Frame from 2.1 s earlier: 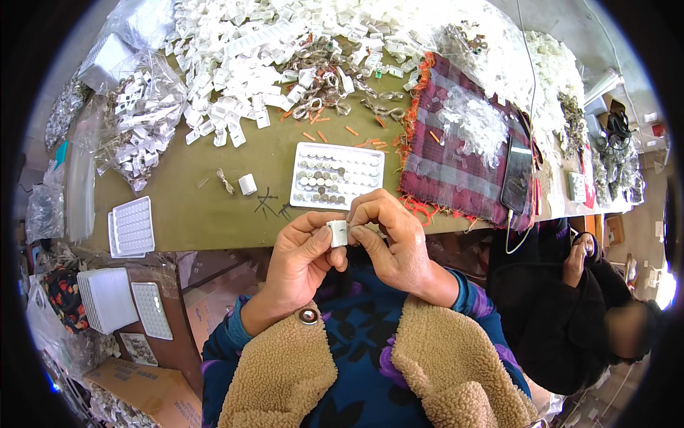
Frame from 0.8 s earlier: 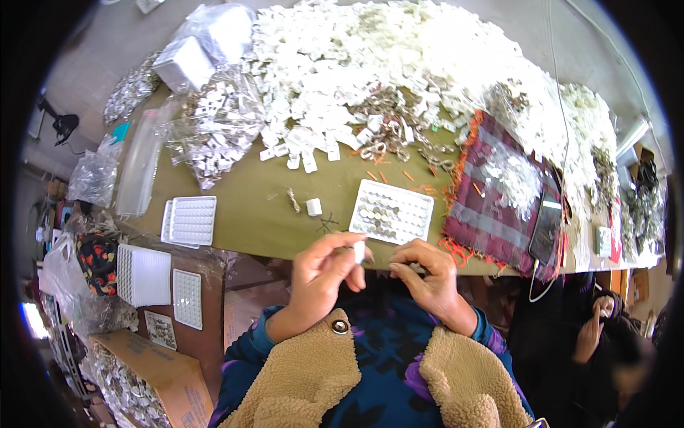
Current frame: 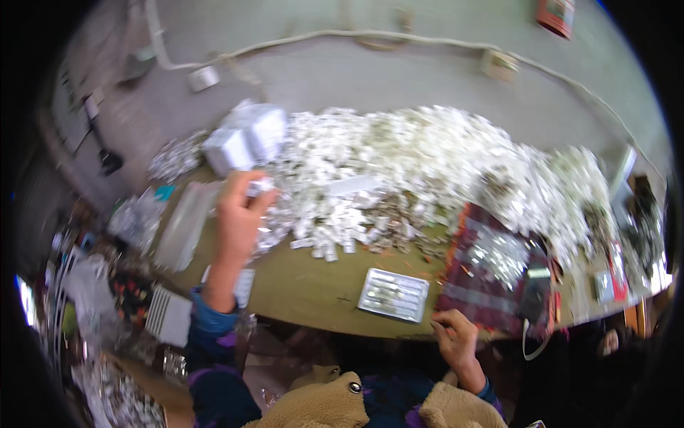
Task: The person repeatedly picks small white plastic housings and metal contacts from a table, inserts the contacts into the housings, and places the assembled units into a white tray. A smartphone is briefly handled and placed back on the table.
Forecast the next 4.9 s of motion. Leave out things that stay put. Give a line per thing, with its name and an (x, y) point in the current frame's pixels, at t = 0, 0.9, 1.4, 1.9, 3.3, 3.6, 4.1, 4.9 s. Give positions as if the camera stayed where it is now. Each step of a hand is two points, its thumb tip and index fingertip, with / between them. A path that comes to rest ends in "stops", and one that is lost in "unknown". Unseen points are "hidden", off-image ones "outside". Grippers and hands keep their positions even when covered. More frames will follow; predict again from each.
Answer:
left hand: (271, 199)/(262, 186) (298, 291)/(295, 282) (295, 293)/(294, 287) (295, 293)/(295, 287) (300, 294)/(300, 289) (301, 294)/(301, 288) (307, 294)/(307, 288) (384, 266)/(388, 265)
right hand: (434, 324)/(436, 321) (528, 309)/(562, 281) (540, 301)/(550, 294) (533, 300)/(539, 306) (533, 301)/(542, 307) (541, 284)/(541, 300) (550, 295)/(551, 298) (441, 305)/(446, 304)

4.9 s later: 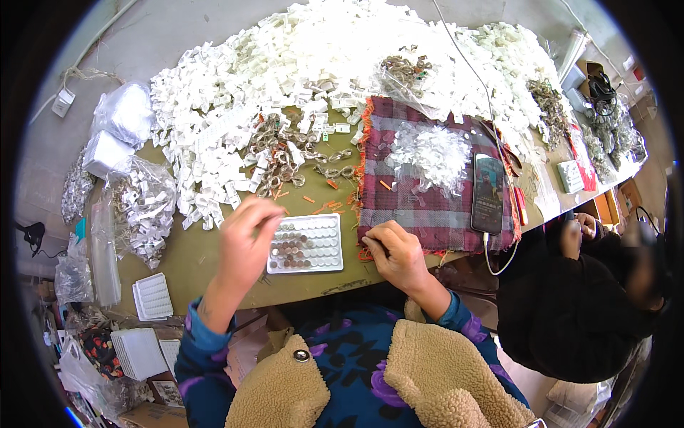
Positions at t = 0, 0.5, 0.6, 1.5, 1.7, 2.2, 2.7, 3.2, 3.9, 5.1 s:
coiled wire with metal contact: hidden hidden (330, 180) (334, 223) (347, 242) (364, 233) (426, 220) (416, 261) (419, 263) (412, 256)
left hand: (275, 217)/(279, 214) (326, 186)/(333, 179) (323, 184)/(328, 175) (325, 231)/(332, 219) (337, 250)/(346, 234) (357, 264)/(345, 234) (410, 222)/(412, 206) (445, 217)/(471, 189) (438, 238)/(482, 219) (436, 234)/(475, 218)
right hand: (367, 238)/(372, 236) (366, 243)/(370, 240) (366, 244)/(370, 240) (336, 241)/(345, 230) (348, 250)/(356, 242) (372, 236)/(371, 232) (425, 226)/(431, 222) (416, 271)/(420, 265) (421, 272)/(425, 267) (412, 266)/(420, 259)

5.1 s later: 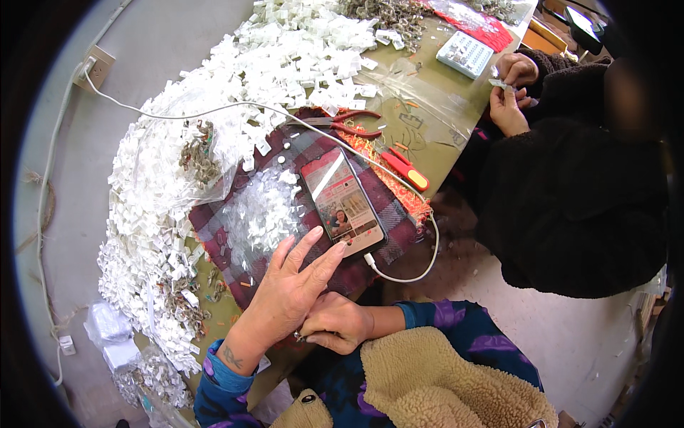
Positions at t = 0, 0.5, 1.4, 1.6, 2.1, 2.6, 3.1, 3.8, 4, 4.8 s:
coiled wire with metal contact: (298, 336) (298, 336) (297, 334) (297, 333) (298, 333) (298, 333) (298, 332) (327, 291) (326, 286) (295, 313)
left hand: (318, 289)/(340, 250) (311, 277)/(334, 230) (291, 232)/(293, 178) (304, 251)/(311, 199) (308, 251)/(319, 199) (317, 233)/(346, 182) (310, 226)/(342, 179) (218, 364)/(215, 357) (196, 368)/(197, 370) (205, 367)/(207, 370)
right hand: (307, 341)/(305, 336) (306, 341)/(305, 335) (306, 340)/(305, 332) (306, 340)/(305, 332) (305, 338)/(305, 332) (306, 339)/(305, 331) (306, 336)/(304, 331) (331, 294)/(329, 287) (330, 291)/(329, 282) (295, 315)/(292, 312)

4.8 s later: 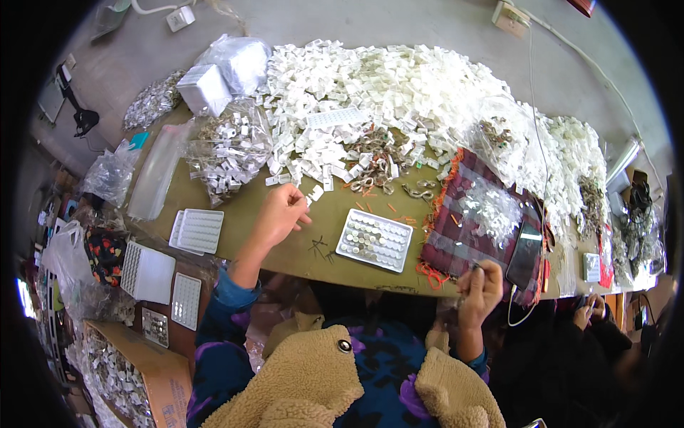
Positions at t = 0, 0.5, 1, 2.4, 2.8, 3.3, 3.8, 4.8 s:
coiled wire with metal contact: (476, 267) (386, 261) (375, 267) (364, 277) (363, 270) (359, 274) (362, 282) (370, 270)
white hinged plastic housing: (307, 200) (376, 267) (362, 262) (353, 267) (351, 265) (344, 272) (348, 283) (361, 262)
left hand: (307, 202)/(302, 205) (358, 266)/(358, 261) (372, 270)/(374, 260) (358, 277)/(362, 268) (364, 279)/(364, 266) (357, 283)/(349, 272) (366, 289)/(355, 277) (358, 272)/(364, 263)
right hand: (473, 268)/(474, 265) (389, 262)/(388, 261) (380, 271)/(382, 268) (367, 281)/(367, 275) (363, 285)/(365, 265) (373, 291)/(373, 273) (371, 287)/(373, 289) (412, 246)/(413, 242)

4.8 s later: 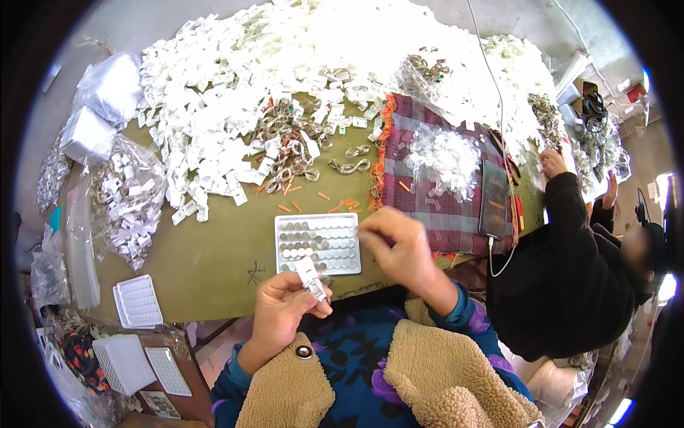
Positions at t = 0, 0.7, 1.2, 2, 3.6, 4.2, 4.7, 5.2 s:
coiled wire with metal contact: (324, 284) (307, 296) (305, 293) hidden hidden hidden (330, 331) (347, 317)
white hinged plastic housing: (311, 278) (288, 296) (291, 293) (302, 283) (310, 281) (292, 289) (313, 293) (329, 307)
left hand: (311, 293)/(315, 277) (277, 311)/(295, 292) (284, 303)/(298, 287) (302, 302)/(311, 288) (305, 295)/(318, 284) (294, 303)/(303, 294) (315, 308)/(323, 302) (310, 299)/(328, 300)
right hand: (363, 237)/(363, 232) (350, 232)/(354, 227) (336, 244)/(337, 236) (323, 301)/(307, 294) (324, 294)/(322, 289) (307, 327)/(299, 303) (310, 298)/(320, 296) (335, 319)/(341, 310)

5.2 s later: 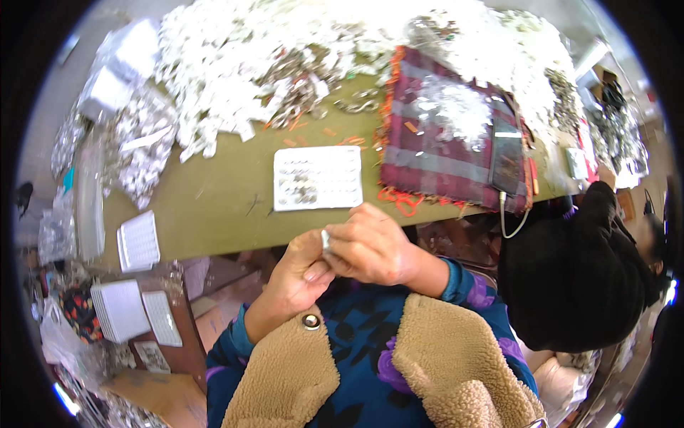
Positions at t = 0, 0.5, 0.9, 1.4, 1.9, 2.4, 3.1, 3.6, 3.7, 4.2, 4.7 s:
coiled wire with metal contact: (344, 256) (362, 243) (376, 232) (357, 238) hidden hidden hidden hidden hidden hidden hidden
white hinged plastic housing: (325, 241) (352, 234) (361, 237) (345, 243) (326, 248) (339, 245) (294, 234) (275, 232) (276, 234) (248, 239) (248, 250)
white hinged plastic housing: (245, 129) (245, 129) (245, 129) (245, 129) (245, 129) (245, 129) (245, 129) (245, 129) (245, 129) (245, 129) (263, 133)
left hand: (307, 231)/(325, 236) (339, 223)/(353, 225) (348, 224)/(361, 228) (331, 230)/(343, 231) (312, 240)/(328, 231) (330, 243)/(340, 236) (281, 230)/(294, 224) (260, 227)/(274, 221) (264, 230)/(277, 224) (240, 225)/(254, 225) (239, 225)/(251, 244)
right hand: (331, 254)/(336, 242) (448, 173)/(450, 170) (442, 188)/(442, 182) (440, 180)/(445, 175) (348, 249)/(331, 234) (356, 255)/(340, 230) (307, 230)/(307, 229) (286, 226)/(284, 223) (288, 227)/(285, 225) (262, 126)/(257, 127) (259, 122)/(257, 122)

